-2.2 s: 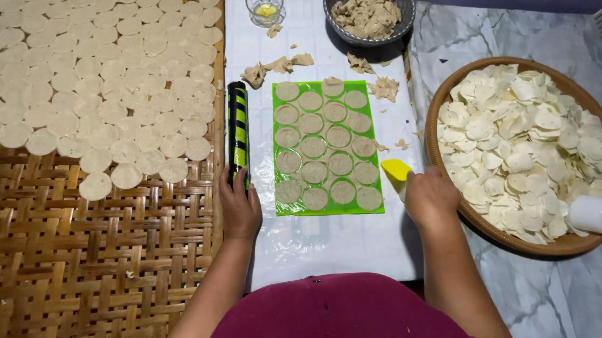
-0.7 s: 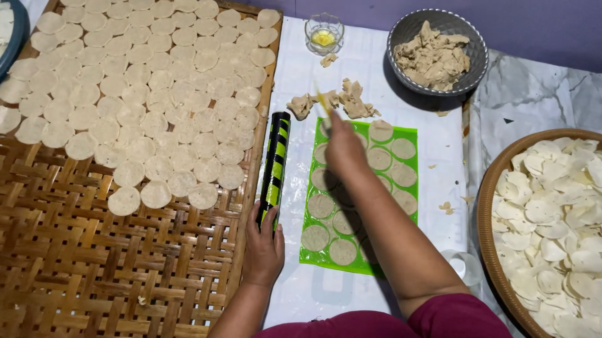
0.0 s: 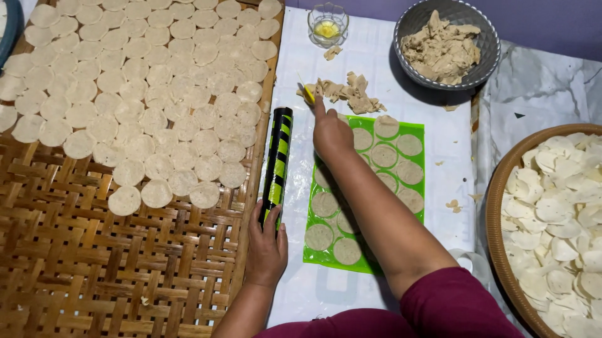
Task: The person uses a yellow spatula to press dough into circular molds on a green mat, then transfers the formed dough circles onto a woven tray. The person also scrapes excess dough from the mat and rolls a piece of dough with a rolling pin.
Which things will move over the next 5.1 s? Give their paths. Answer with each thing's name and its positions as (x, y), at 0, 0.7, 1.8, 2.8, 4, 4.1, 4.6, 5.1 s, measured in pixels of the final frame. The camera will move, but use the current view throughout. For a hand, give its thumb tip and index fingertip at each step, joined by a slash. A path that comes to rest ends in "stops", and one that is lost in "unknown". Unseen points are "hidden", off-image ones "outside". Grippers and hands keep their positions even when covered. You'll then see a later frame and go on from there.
yellow spatula: (308, 95) (366, 102) (434, 311) (424, 300) (364, 299) (360, 291) (371, 285) (368, 287)
thin dough circle: (392, 255) (392, 255) (392, 255) (399, 259) (334, 271) (316, 272) (213, 218) (181, 211)
lump of dough scraps: (306, 92) (330, 101) stops
ragged clump of dough scraps: (358, 96) (369, 97) (364, 115) stops
left hand: (282, 227)/(277, 207) (281, 226)/(279, 207) (280, 235)/(282, 218) (273, 239)/(271, 218) (328, 276)/(329, 271) (316, 280)/(317, 272) (196, 226)/(197, 219) (163, 213)/(168, 207)
right hand: (322, 121)/(320, 95) (380, 133)/(369, 114) outside/(448, 323) (442, 335)/(436, 308) (398, 328)/(379, 303) (393, 321)/(379, 296) (401, 315)/(391, 292) (399, 319)/(388, 294)

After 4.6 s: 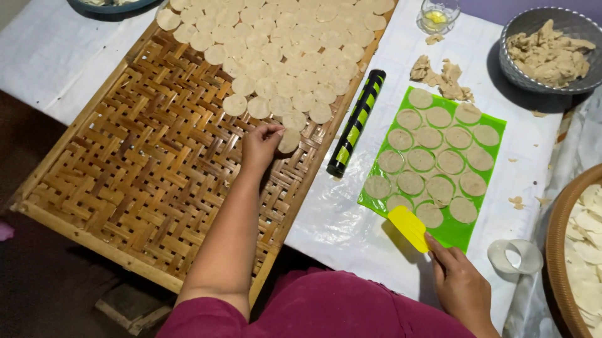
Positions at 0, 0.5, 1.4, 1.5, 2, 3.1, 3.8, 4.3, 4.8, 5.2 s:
yellow spatula: (411, 230) (408, 231) (459, 234) (460, 234) (428, 224) (410, 221) (419, 215) (464, 219) (468, 206) (443, 196)
thin dough circle: (289, 141) (267, 126) stops
thin dough circle: (463, 209) (463, 209) (455, 207) (456, 209) (416, 201) (245, 131) (238, 123) stops
thin dough circle: (473, 184) (473, 184) (473, 184) (473, 184) (473, 184) (473, 184) (473, 184) (473, 184) (469, 183) (437, 169)
left hand: (280, 135)/(281, 131) (258, 120)/(261, 117) (336, 164)/(333, 148) (348, 173)/(347, 157) (375, 186)/(388, 197) (240, 128)/(240, 121) (229, 117)/(222, 109) (213, 119)/(206, 100) (276, 150)/(270, 129) (345, 170)/(354, 161)
right hand: (434, 261)/(430, 239) (430, 264)/(426, 241) (468, 265)/(469, 246) (466, 265)/(469, 244) (443, 255)/(442, 232) (431, 252)/(427, 228) (436, 246)/(435, 226) (476, 245)/(475, 231) (478, 233)/(476, 215) (457, 227)/(456, 204)

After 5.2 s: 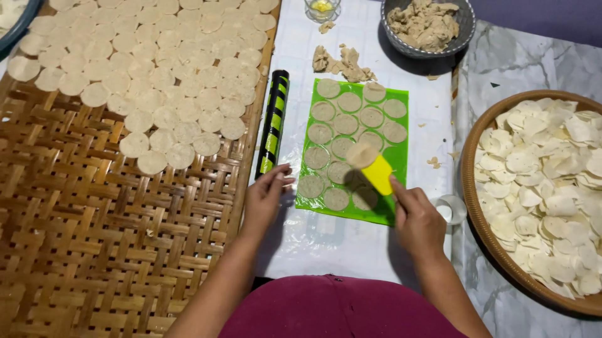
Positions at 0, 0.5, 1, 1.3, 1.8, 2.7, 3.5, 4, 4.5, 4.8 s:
yellow spatula: (379, 176) (330, 197) (339, 191) (342, 194) (342, 194) (411, 156) (347, 166) (319, 176) (341, 182) (346, 182)
thin dough circle: (362, 155) (301, 191) (140, 158) (132, 130) (115, 118) (106, 119) stops
thin dough circle: (394, 131) (394, 131) (394, 131) (394, 131) (394, 131) (397, 132) (317, 154) (280, 174) (84, 138) (94, 106)
left hand: (280, 176)/(288, 165) (298, 185)/(298, 182) (134, 159)/(134, 153) (122, 131)/(120, 125) (99, 115)/(100, 110) (258, 167)/(243, 143) (282, 147)/(302, 150) (277, 170)/(279, 166) (81, 140)/(79, 132) (86, 105)/(83, 96)
right hand: (398, 201)/(392, 180) (358, 216)/(343, 195) (369, 216)/(356, 193) (371, 218)/(358, 196) (370, 219)/(360, 197) (424, 174)/(418, 164) (370, 184)/(361, 168) (347, 197)/(337, 177) (371, 206)/(359, 183) (374, 204)/(364, 184)

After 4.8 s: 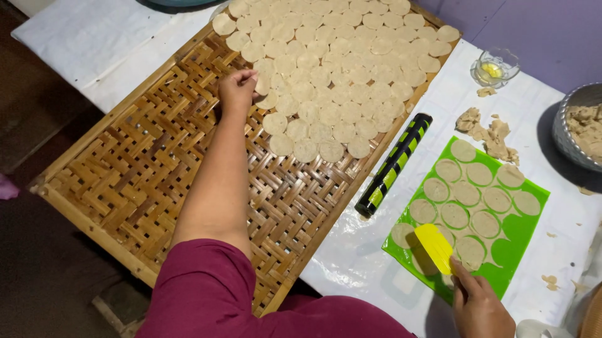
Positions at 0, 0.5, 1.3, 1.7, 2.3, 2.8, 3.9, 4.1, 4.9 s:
yellow spatula: (436, 249) (435, 248) (523, 235) (525, 228) (500, 212) (434, 228) (431, 243) (424, 242) (513, 225)
thin dough circle: (527, 203) (527, 203) (527, 203) (527, 203) (484, 188) (405, 212) (259, 111) stops
left hand: (254, 81)/(255, 73) (244, 79)/(246, 74) (356, 167)/(357, 150) (364, 183)/(368, 166) (402, 180)/(415, 177) (397, 203)/(400, 200) (250, 109)/(253, 106) (241, 105)/(239, 91) (355, 195)/(356, 172)
right hand: (458, 286)/(456, 261) (456, 286)/(453, 259) (530, 260)/(528, 248) (533, 249)/(530, 239) (516, 243)/(516, 225) (463, 256)/(454, 231) (454, 277)/(451, 254) (446, 275)/(443, 253) (530, 251)/(521, 239)

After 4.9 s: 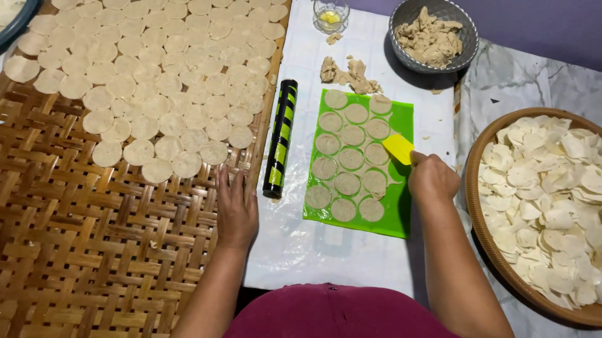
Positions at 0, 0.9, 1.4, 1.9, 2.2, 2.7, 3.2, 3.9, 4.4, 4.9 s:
yellow spatula: (401, 149) (392, 139) (325, 178) (297, 195) (307, 193) (309, 194) (373, 159) (406, 114) (390, 95) (328, 201)
thin dough circle: (378, 129) (378, 123) (296, 168) (259, 187) (139, 185) (124, 169) (129, 173) (128, 168) stops
thin dough circle: (380, 104) (380, 104) (380, 104) (380, 104) (380, 104) (380, 104) (380, 104) (380, 104) (372, 85) (296, 203)
left hand: (253, 192)/(242, 170) (249, 189)/(238, 168) (260, 157)/(277, 155) (240, 185)/(244, 179) (123, 187)/(124, 180) (102, 173)/(102, 166) (115, 174)/(86, 162) (253, 200)/(246, 182) (263, 209)/(255, 192) (281, 188)/(290, 194)
right hand: (419, 165)/(411, 158) (405, 154)/(402, 146) (349, 191)/(339, 177) (328, 212)/(316, 195) (338, 212)/(326, 194) (339, 212)/(328, 195) (394, 182)/(390, 170) (428, 121)/(425, 120) (411, 111)/(405, 100) (358, 203)/(341, 194)

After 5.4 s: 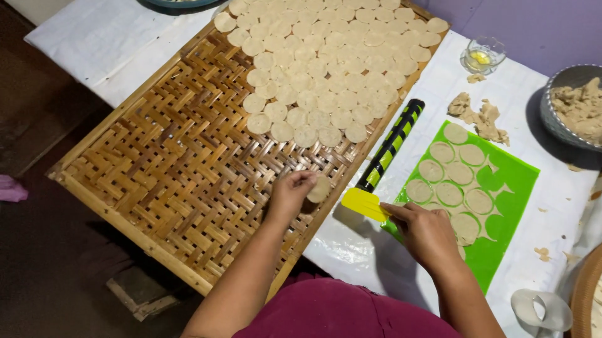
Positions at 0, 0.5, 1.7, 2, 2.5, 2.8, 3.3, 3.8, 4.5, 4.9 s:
yellow spatula: (367, 206) (369, 215) (437, 197) (502, 179) (491, 182) (510, 187) (492, 189) (546, 206) (499, 225) (516, 181)
thin dough circle: (318, 189) (238, 105) (238, 91) stops
small dough trimming: (491, 165) (491, 165) (491, 165) (491, 165) (483, 161) (492, 159) (535, 134) stops
left hand: (315, 182)/(314, 175) (228, 102)/(231, 93) (237, 95)/(234, 92) (310, 162)/(311, 152) (318, 171)/(321, 162) stops
right hand: (392, 222)/(383, 210) (396, 234)/(388, 218) (460, 223)/(459, 208) (517, 202)/(517, 192) (507, 200)/(503, 189) (532, 209)/(527, 197) (519, 204)/(514, 197) (571, 229)/(567, 227) (522, 248)/(513, 240) (531, 211)/(530, 200)

